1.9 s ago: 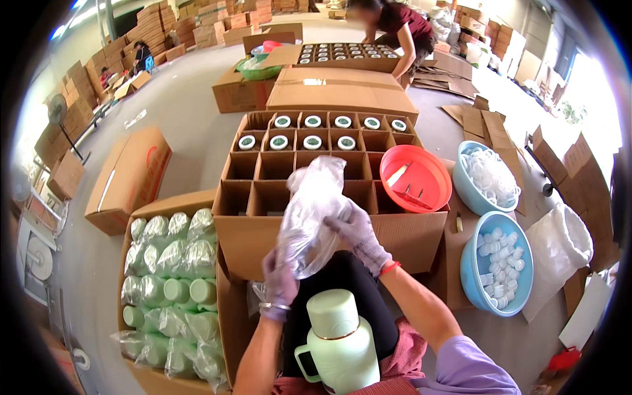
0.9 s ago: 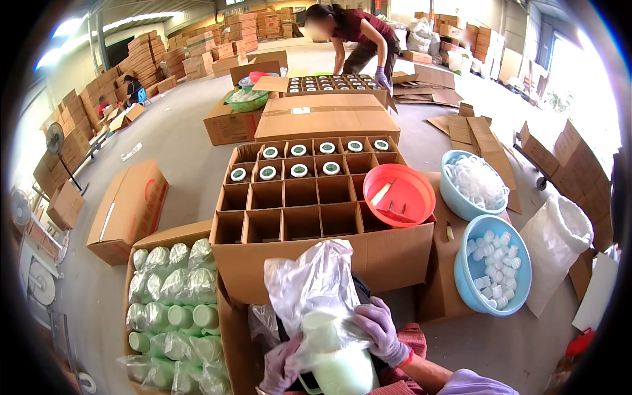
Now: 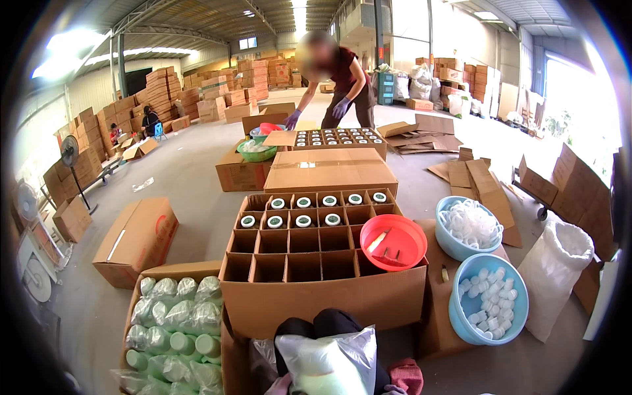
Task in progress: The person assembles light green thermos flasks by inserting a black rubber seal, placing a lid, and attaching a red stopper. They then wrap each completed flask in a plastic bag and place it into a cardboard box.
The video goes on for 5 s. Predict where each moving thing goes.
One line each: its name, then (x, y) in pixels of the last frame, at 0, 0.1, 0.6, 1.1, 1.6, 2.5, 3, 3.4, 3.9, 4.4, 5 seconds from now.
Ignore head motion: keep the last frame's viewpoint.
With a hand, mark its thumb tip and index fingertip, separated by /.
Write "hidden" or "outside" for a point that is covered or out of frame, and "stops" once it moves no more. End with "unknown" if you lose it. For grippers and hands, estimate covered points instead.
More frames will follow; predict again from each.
clear plastic bag: (328, 360) (327, 362) outside (278, 373) (160, 361) (128, 383) outside hidden hidden hidden hidden
light green thermos flask with lid: (328, 378) (329, 377) outside (286, 370) (165, 355) (134, 386) outside hidden hidden hidden hidden
light green thermos flask body: (152, 365) (152, 365) (152, 365) (152, 365) (152, 365) (152, 365) (164, 378) (126, 347) (297, 384) (334, 388) (335, 385)
light green cup lid: (136, 360) (136, 360) (136, 360) (136, 360) (136, 360) (136, 360) (149, 368) (108, 319) (244, 348) (320, 355) (335, 319)
left hand: outside/(292, 375) (300, 394)/(300, 378) outside/(292, 393) outside/(309, 393) (181, 382)/(189, 387) (122, 355)/(125, 354) (150, 380)/(147, 380) (113, 353)/(107, 345) (263, 346)/(270, 325) (309, 351)/(303, 336) (332, 360)/(312, 341)
right hand: outside/(371, 394) outside outside (328, 343)/(318, 338) (246, 345)/(233, 342) (224, 360)/(210, 346) (223, 361)/(210, 350) (220, 363)/(208, 348) (247, 369)/(237, 330) (327, 369)/(320, 338) (343, 331)/(343, 307)

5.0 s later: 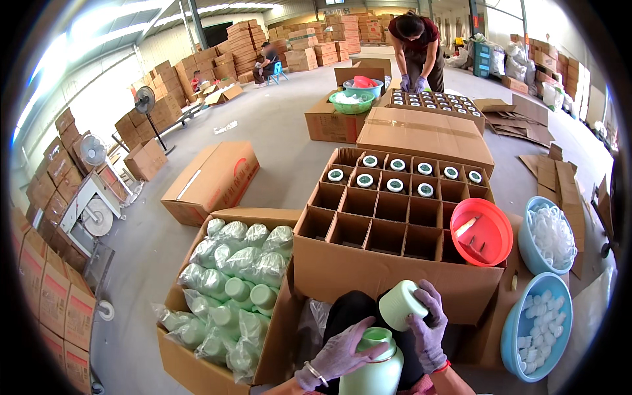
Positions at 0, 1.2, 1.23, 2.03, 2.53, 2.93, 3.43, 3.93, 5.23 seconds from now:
light green thermos flask body: (372, 370) (362, 372) (362, 370) (335, 290) (327, 286) (324, 295) (323, 299) (334, 290) (340, 270)
light green cup lid: (403, 305) (496, 245) stops
small knife with pale handle: (465, 227) hidden hidden (406, 300) (394, 323) (382, 341) (371, 376) (359, 372) (463, 225)
left hand: (384, 348)/(371, 322) (358, 372)/(360, 338) (357, 374)/(361, 339) (357, 319)/(339, 288) (365, 328)/(364, 295) (357, 333)/(359, 316) (357, 333)/(339, 320) (361, 324)/(330, 308) (281, 319)/(280, 286)
right hand: (407, 320)/(416, 294) (462, 221)/(470, 216) (463, 220)/(471, 215) (411, 313)/(401, 297) (399, 328)/(403, 324) (386, 349)/(390, 346) (360, 362)/(353, 376) (354, 347)/(335, 352) (440, 231)/(449, 217)

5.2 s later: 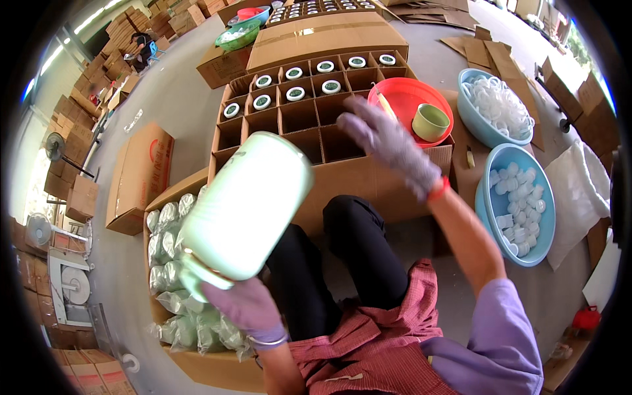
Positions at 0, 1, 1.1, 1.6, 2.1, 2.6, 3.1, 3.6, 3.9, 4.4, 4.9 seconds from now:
light green thermos flask body: (247, 209) (328, 300) (334, 302) (343, 289) (343, 289) (343, 289) (343, 289) (343, 289) (343, 289) (323, 309) (284, 327)
green threaded base cap with black plug: (281, 148) (317, 272) (323, 273) (270, 208) (272, 185) (304, 143) (322, 113) stops
silver glass flask liner: (231, 111) (231, 111) (231, 111) (231, 111) (231, 111) (231, 111) (235, 112) (211, 115) (258, 171) (269, 272) (307, 318)
left hand: (213, 288)/(203, 252) (259, 290)/(282, 274) (271, 282)/(287, 267) (229, 223)/(268, 203) (286, 234)/(274, 195) (290, 198)/(295, 179) (295, 212)/(293, 190) (220, 175)/(239, 162) (233, 192)/(265, 170) (259, 295)/(248, 253) (284, 347)/(269, 328)
right hand: (350, 122)/(359, 104) (371, 252)/(364, 234) (359, 275)/(347, 246) (303, 235)/(274, 207) (283, 204)/(276, 156) (303, 132)/(309, 133) (235, 114)/(231, 108) (230, 110)/(213, 88) (271, 193)/(253, 151) (392, 314)/(378, 285) (324, 333)/(289, 296)

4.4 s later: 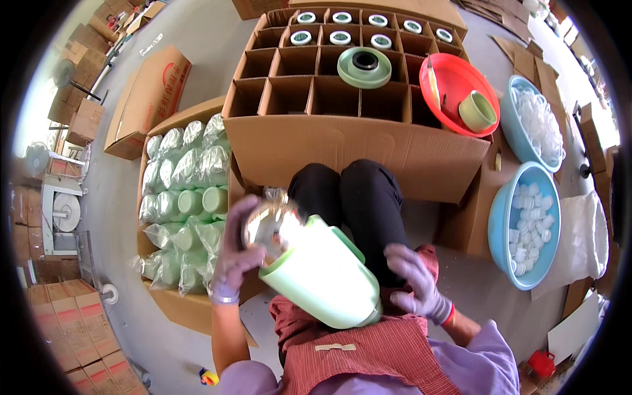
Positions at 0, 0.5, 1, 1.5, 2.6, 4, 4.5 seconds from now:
light green thermos flask body: (323, 276) (276, 287) (274, 263) (337, 271) (336, 275) (366, 286) (374, 288)
green threaded base cap with black plug: (364, 66) (364, 66) (364, 66) (364, 66) (298, 150) (383, 242) (408, 242)
silver glass flask liner: (274, 227) (303, 283) (297, 258) hidden (332, 257) hidden hidden
left hand: (259, 253)/(252, 200) (268, 305)/(256, 282) (262, 272)/(253, 256) (338, 253)/(319, 245) (257, 145)/(302, 130) (314, 250)/(316, 226) (340, 267)/(352, 253)
right hand: (394, 298)/(387, 263) (328, 311)/(296, 262) (304, 303)/(300, 227) (371, 103)/(360, 87) (332, 176)/(320, 131) (376, 267)/(382, 220) (411, 266)/(389, 224)

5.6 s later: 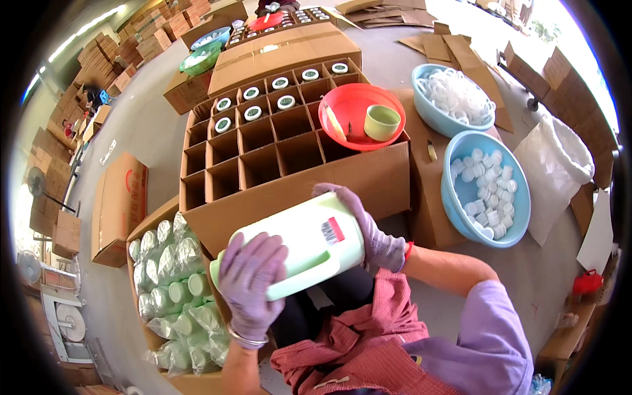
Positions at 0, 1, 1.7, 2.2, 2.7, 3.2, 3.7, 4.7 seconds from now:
light green thermos flask body: (294, 245) (257, 276) (257, 287) (262, 273) (281, 313) (296, 313) (244, 259) (238, 232)
green threaded base cap with black plug: (354, 225) (268, 252) (274, 272) (298, 247) (272, 269) (267, 278) hidden hidden
small red-handled pronged tool: (353, 134) (342, 119) (286, 284) (307, 230) (363, 130) (371, 132) stops
left hand: (275, 260)/(276, 248) (224, 276)/(222, 263) (218, 269)/(235, 271) (225, 292)/(221, 279) (247, 320)/(246, 295) (269, 320)/(269, 303) (273, 290)/(258, 267) (247, 276)/(253, 262)
right hand: (333, 193)/(312, 191) (357, 128)/(351, 121) (289, 282)/(278, 271) (298, 226)/(311, 240) (372, 129)/(375, 124) (450, 195)/(451, 188) (448, 179)/(457, 157) (293, 205)/(283, 183)

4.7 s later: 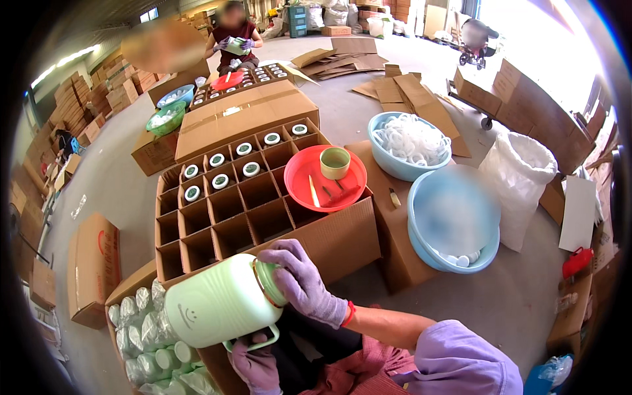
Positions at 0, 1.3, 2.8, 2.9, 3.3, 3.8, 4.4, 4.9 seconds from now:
light green thermos flask body: (222, 301) (272, 335) (314, 370) stops
light green cup lid: (335, 163) (307, 280) (275, 336) stops
clear plastic bag: hidden hidden (196, 323) (189, 315) (164, 270) (185, 272) (216, 302) (217, 299)
left hand: (236, 340)/(239, 327) (246, 344)/(227, 330) (174, 325)/(181, 318) (159, 323)/(165, 312) (136, 295)/(161, 268) (175, 286)/(197, 281) (222, 331)/(206, 316) (205, 330)/(199, 316)
right hand: (273, 274)/(260, 254) (292, 289)/(277, 271) (235, 303)/(229, 296) (227, 308)/(221, 298) (214, 262)/(207, 259) (167, 239)/(165, 216) (247, 252)/(243, 243) (257, 292)/(238, 262)

